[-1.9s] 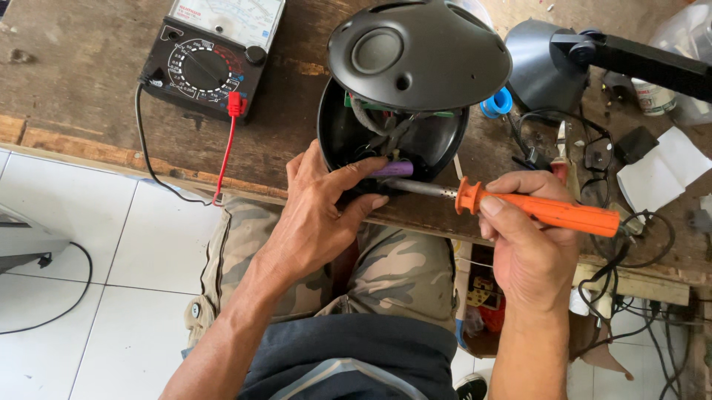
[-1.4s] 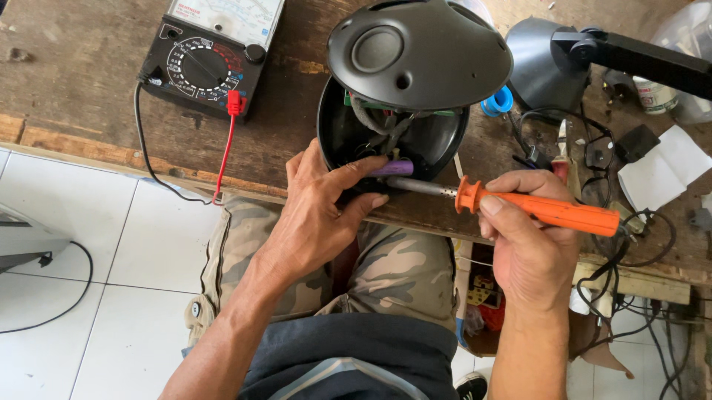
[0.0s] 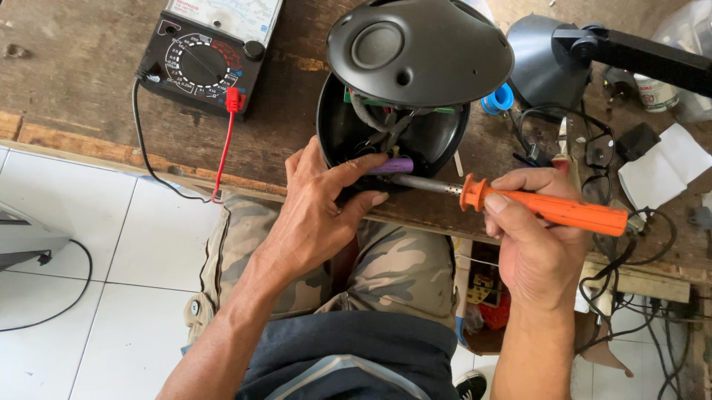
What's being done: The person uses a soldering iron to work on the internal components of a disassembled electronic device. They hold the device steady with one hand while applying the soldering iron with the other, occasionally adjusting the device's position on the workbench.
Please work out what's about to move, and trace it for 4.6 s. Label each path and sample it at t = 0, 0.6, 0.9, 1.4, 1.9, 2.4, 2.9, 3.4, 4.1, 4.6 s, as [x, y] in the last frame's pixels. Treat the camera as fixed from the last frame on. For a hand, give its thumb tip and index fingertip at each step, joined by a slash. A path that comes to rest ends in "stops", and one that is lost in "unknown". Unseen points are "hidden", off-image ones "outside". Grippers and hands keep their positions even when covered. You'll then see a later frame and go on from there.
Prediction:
orange-handled soldering iron: [505, 200] [524, 206] [512, 203] [511, 202] [509, 201] [505, 202] [505, 203] [509, 203] [513, 201] [516, 202]
right hand: [498, 201]/[499, 190] [514, 198]/[515, 196] [502, 195]/[502, 193] [502, 196]/[501, 195] [500, 195]/[501, 192] [495, 195]/[497, 192] [494, 197]/[494, 194] [500, 198]/[500, 194] stops

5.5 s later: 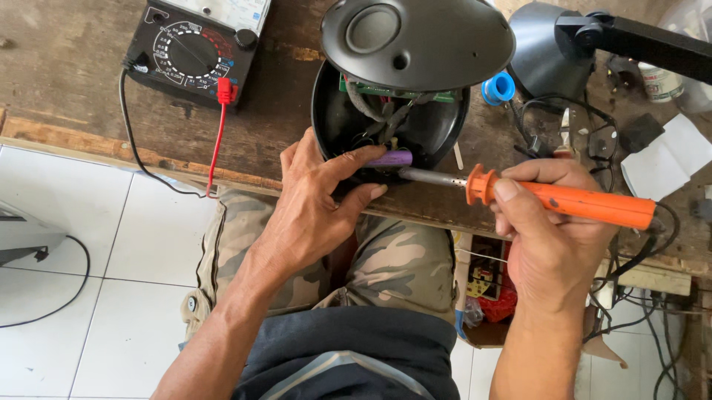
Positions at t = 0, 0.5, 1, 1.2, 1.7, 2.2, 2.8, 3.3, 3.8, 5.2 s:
orange-handled soldering iron: [518, 192] [519, 192] [506, 192] [512, 190] [515, 190] [512, 191] [521, 192] [507, 189] [563, 195] [677, 270]
right hand: [509, 185]/[510, 182] [506, 185]/[505, 184] [496, 185]/[498, 182] [500, 183]/[501, 181] [505, 185]/[505, 183] [502, 184]/[504, 181] [509, 185]/[509, 183] [497, 183]/[498, 180] [561, 192]/[561, 187] [705, 285]/[673, 274]

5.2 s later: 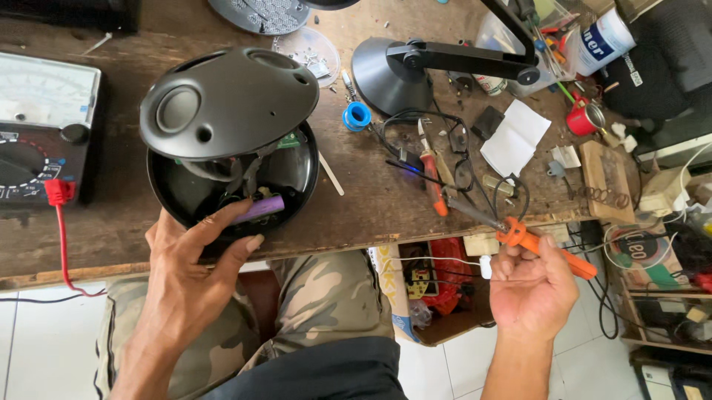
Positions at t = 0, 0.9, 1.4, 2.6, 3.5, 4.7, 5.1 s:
orange-handled soldering iron: [520, 236] [703, 225] [638, 209] stops
brown cloth rag: hidden hidden hidden hidden hidden [481, 172] [385, 167]
right hand: [547, 240]/[526, 238] outside [655, 209]/[644, 215] [559, 256]/[561, 251] [408, 264]/[411, 260] [486, 191]/[495, 157] [542, 199]/[557, 177]

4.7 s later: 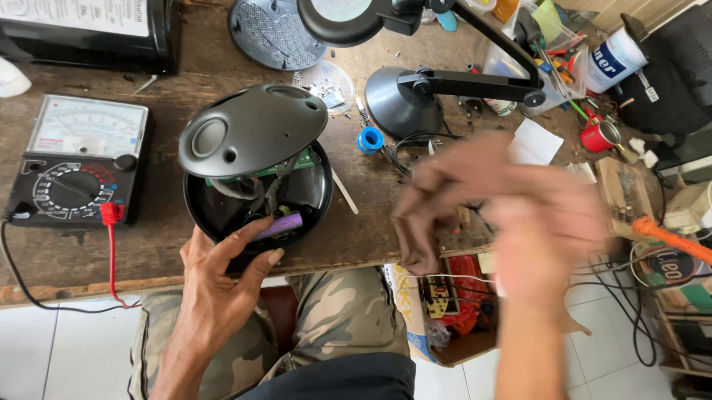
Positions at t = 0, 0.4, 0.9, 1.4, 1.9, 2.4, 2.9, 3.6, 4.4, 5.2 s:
orange-handled soldering iron: [651, 229] [651, 229] [650, 229] [628, 255] [494, 272] [488, 279] [519, 284] [506, 280] [474, 301] [468, 315]
brown cloth rag: [484, 194] [397, 191] stops
right hand: [490, 211]/[497, 180] [552, 218]/[566, 196] [654, 249]/[672, 251] [634, 274]/[627, 254] [507, 289]/[499, 268] [500, 287]/[495, 287] [535, 305]/[521, 296] [512, 298]/[513, 294] [476, 322]/[486, 315] [474, 321]/[455, 327]

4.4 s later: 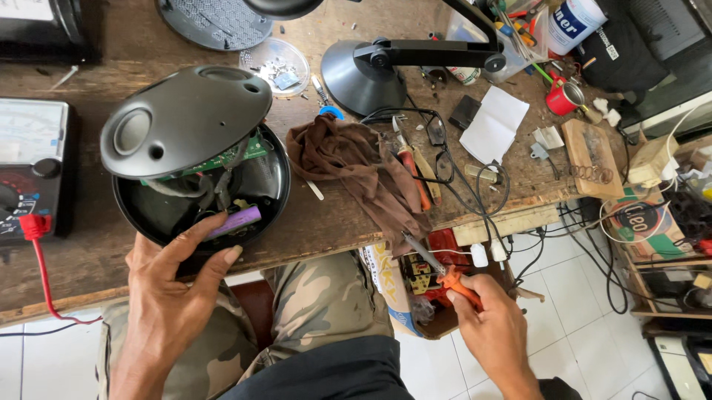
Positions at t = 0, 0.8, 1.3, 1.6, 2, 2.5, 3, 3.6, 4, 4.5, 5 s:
orange-handled soldering iron: [448, 277] [442, 292] [423, 285] [428, 285] [443, 278] [431, 283] [428, 283] [450, 285] [428, 289] [433, 294] [555, 236]
right hand: [453, 297]/[462, 288] [450, 296]/[432, 304] [435, 294]/[424, 294] [439, 282]/[427, 290] [452, 292]/[442, 284] [441, 299]/[439, 290] [430, 298]/[429, 289] [448, 300]/[459, 294] [431, 307]/[435, 296] [445, 306]/[428, 302] [562, 258]/[558, 241]

